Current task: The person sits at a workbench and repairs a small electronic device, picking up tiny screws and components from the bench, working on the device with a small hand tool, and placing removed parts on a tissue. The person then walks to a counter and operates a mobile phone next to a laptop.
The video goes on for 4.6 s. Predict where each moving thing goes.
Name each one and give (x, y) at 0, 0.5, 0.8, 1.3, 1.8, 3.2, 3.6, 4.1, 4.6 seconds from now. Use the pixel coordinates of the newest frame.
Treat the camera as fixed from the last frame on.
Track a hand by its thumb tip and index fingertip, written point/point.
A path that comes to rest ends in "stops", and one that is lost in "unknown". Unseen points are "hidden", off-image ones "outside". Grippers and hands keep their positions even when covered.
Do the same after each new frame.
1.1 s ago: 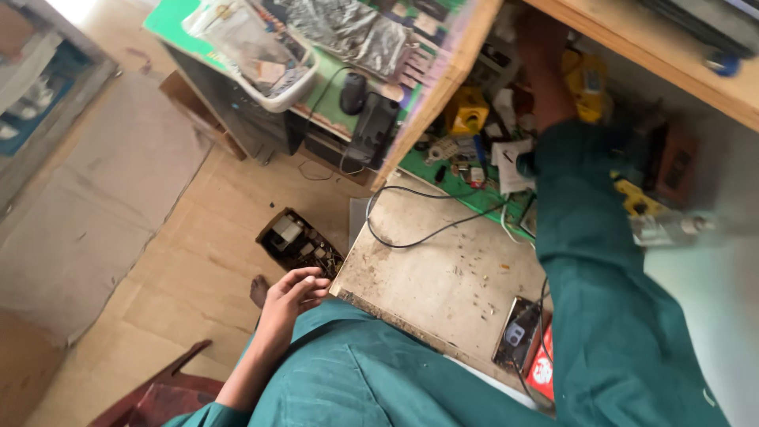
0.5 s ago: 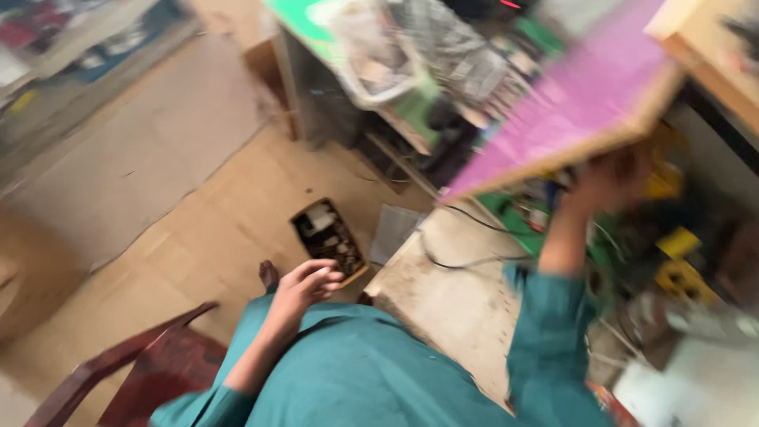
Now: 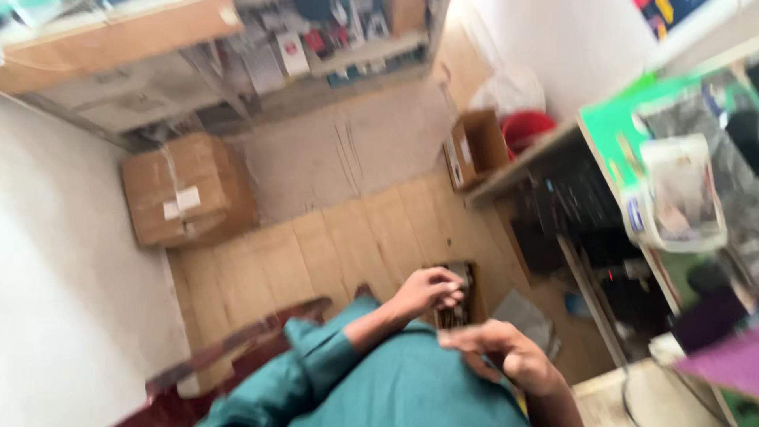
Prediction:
left hand: (453, 284)/(460, 282) (209, 298)/(213, 290) (222, 292)/(220, 284) (138, 135)/(139, 131) (7, 63)/outside (5, 69)/outside outside outside outside
right hand: (516, 341)/(455, 314) (250, 170)/(273, 99) (202, 117)/(188, 53) (148, 27)/(135, 15) (114, 16)/(110, 11) (84, 10)/(81, 9) (80, 16)/(73, 15) (74, 21)/(67, 19) (77, 26)/(70, 24)

